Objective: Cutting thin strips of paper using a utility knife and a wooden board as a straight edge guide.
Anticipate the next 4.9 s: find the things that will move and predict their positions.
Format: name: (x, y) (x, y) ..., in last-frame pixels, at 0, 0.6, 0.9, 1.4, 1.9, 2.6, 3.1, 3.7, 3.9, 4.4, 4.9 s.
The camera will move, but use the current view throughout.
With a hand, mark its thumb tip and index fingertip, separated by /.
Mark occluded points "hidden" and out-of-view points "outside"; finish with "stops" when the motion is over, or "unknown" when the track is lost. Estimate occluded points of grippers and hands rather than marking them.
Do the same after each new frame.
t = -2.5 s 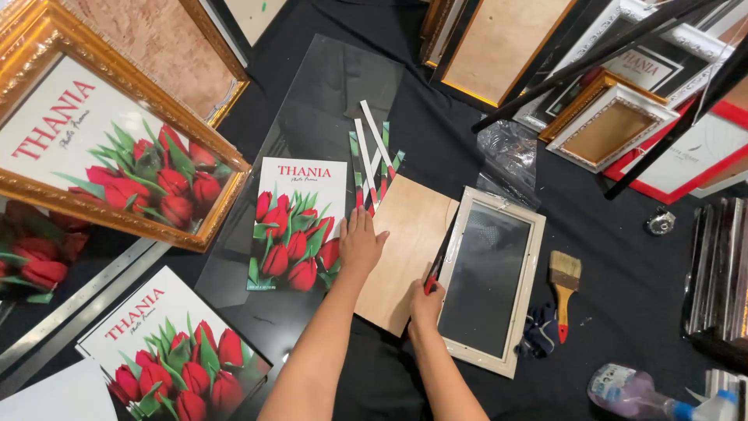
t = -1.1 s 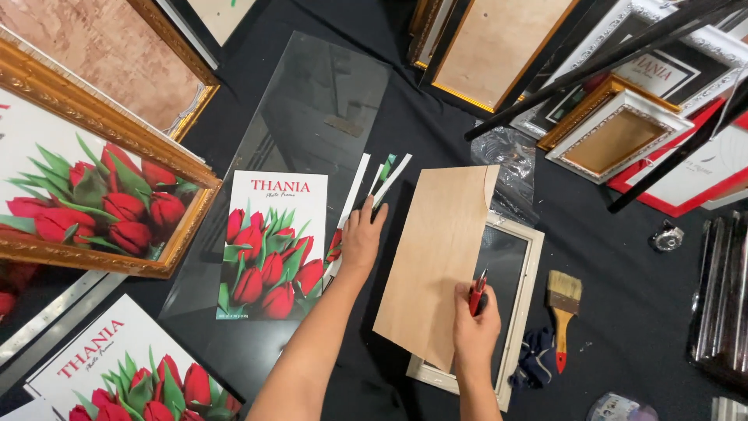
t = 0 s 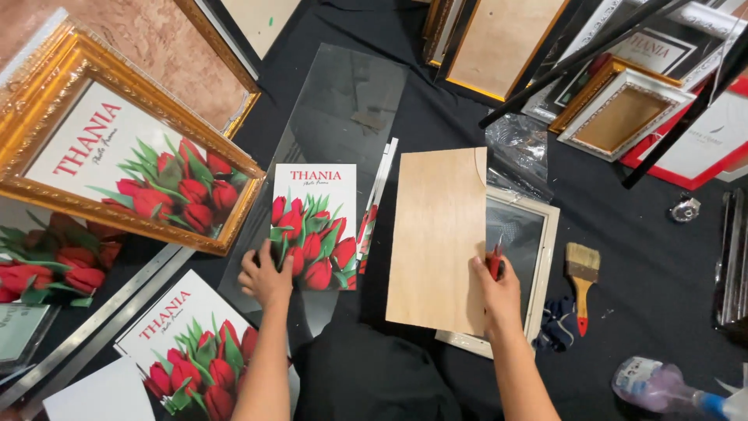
wooden board: (438, 240) (333, 224) (321, 225) (319, 226) stops
red utility knife: (496, 261) (371, 229) (355, 229) (348, 233) (338, 234) (334, 236) (334, 231) (334, 233) (333, 232) (334, 235) (338, 237)
tulip print sheet: (314, 227) (266, 223) stops
left hand: (291, 259)/(268, 243) (281, 267)/(278, 251) (281, 267)/(277, 249) (281, 261)/(274, 240) (276, 266)/(274, 243) (278, 265)/(278, 240) (283, 280)/(277, 239) (283, 280)/(274, 236) (284, 280)/(275, 235) (280, 279)/(277, 231) (281, 280)/(273, 228)
right hand: (477, 261)/(482, 260) (359, 236)/(367, 234) (349, 238)/(359, 226) (344, 245)/(355, 221) (334, 241)/(343, 221) (334, 246)/(338, 228) stops

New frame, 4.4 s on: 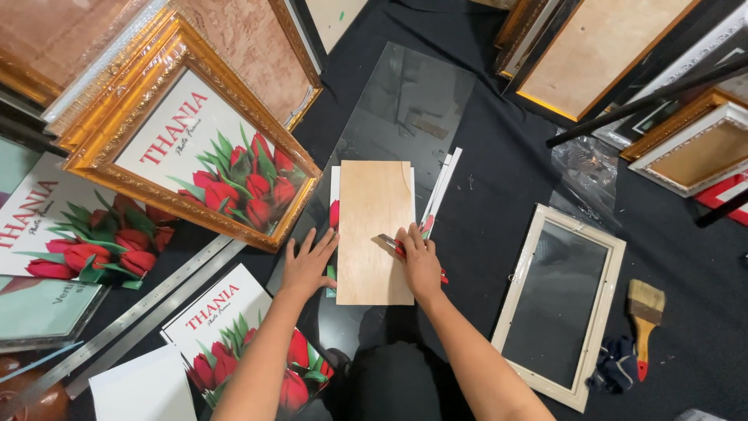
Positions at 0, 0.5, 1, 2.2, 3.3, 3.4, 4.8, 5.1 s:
red utility knife: (396, 247) (401, 249) (407, 261) (424, 255) (422, 255) (422, 255) (422, 255) (436, 253)
right hand: (398, 254)/(400, 234) (399, 258)/(399, 234) (402, 273)/(413, 246) (409, 268)/(419, 254) (410, 270)/(418, 255) (411, 270)/(418, 255) (412, 272)/(417, 255) (424, 262)/(427, 251)

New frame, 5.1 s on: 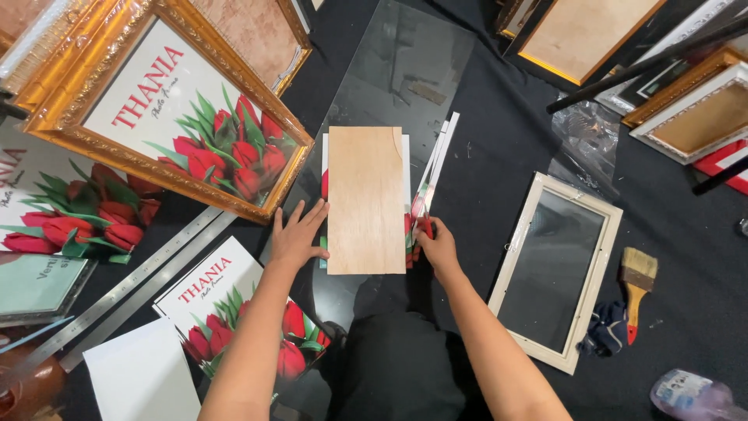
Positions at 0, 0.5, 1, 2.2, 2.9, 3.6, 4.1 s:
red utility knife: (427, 226) (424, 232) (414, 230) (430, 232) (409, 152) (397, 152) (397, 157)
left hand: (330, 256)/(327, 205) (331, 253)/(327, 203) (329, 254)/(324, 205) (373, 219)/(369, 194) (366, 208)/(377, 160) stops
right hand: (414, 234)/(418, 224) (415, 239)/(420, 231) (407, 239)/(413, 231) (426, 232)/(430, 226) (407, 164)/(415, 149) (398, 158)/(402, 141) (401, 165)/(401, 150)

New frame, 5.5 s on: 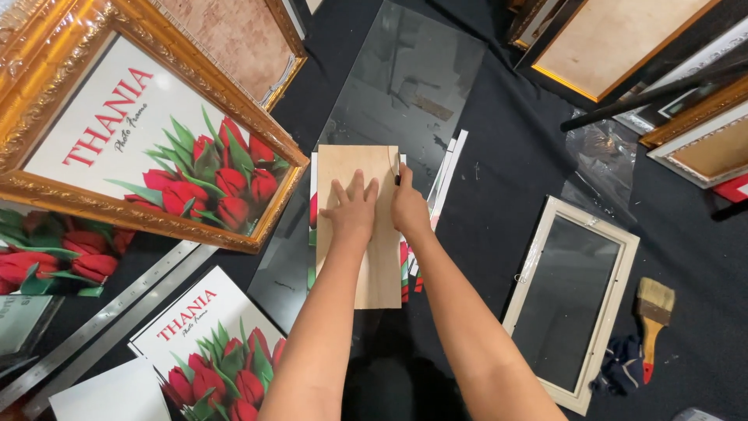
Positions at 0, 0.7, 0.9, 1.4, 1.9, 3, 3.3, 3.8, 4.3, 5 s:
red utility knife: (399, 177) (396, 215) (397, 217) (397, 233) (408, 175) (399, 254) (408, 236) (397, 183) (398, 248) (407, 194)
right hand: (398, 186)/(401, 168) (401, 227)/(400, 205) (401, 229)/(400, 207) (401, 246)/(401, 224) (408, 186)/(412, 167) (404, 270)/(403, 245) (405, 249)/(411, 222) (398, 197)/(401, 177) (400, 261)/(400, 238) (407, 205)/(412, 185)

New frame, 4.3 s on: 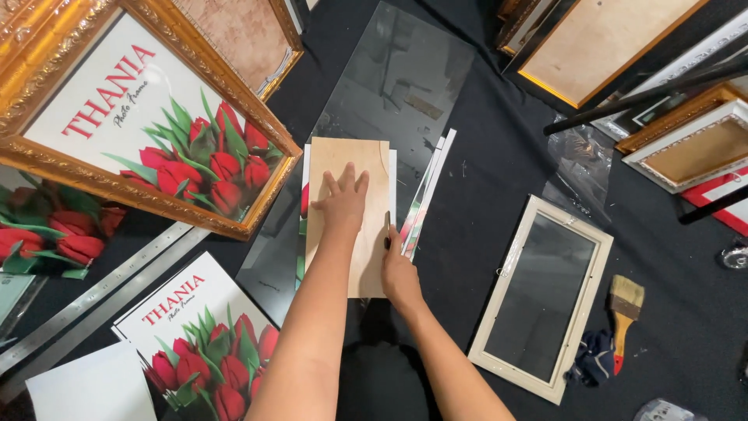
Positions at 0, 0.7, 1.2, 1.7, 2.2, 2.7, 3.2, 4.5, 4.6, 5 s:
red utility knife: (387, 237) (397, 186) (387, 221) (396, 232) (388, 180) (387, 260) (389, 183) (388, 234) (389, 259) (399, 198)
right hand: (388, 250)/(389, 229) (396, 196)/(401, 178) (389, 231)/(389, 213) (392, 243)/(397, 221) (388, 192)/(390, 175) (391, 276)/(390, 252) (389, 195)/(391, 176) (390, 245)/(390, 224) (391, 275)/(391, 251) (396, 207)/(401, 186)

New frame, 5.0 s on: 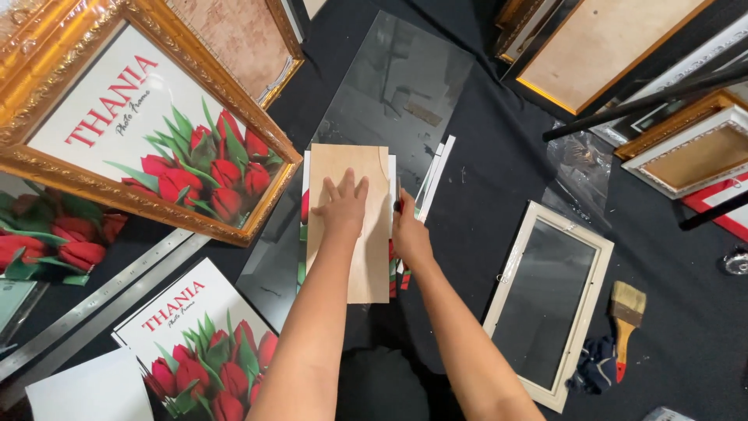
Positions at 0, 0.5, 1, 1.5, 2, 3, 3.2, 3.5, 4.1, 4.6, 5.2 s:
red utility knife: (399, 203) (387, 238) (396, 179) (388, 219) (415, 188) (387, 168) (386, 176) (386, 232) (387, 173) (392, 169) (395, 180)
bunch of paper strips: (429, 193) (429, 193) (429, 193) (429, 193) (434, 173) (425, 182) stops
right hand: (396, 212)/(401, 192) (388, 249)/(388, 230) (394, 188)/(400, 170) (389, 231)/(388, 215) (392, 198)/(420, 173) (381, 200)/(393, 159) (379, 214)/(390, 167) (392, 248)/(391, 224) (391, 183)/(391, 166) (394, 182)/(396, 161) (394, 192)/(398, 171)

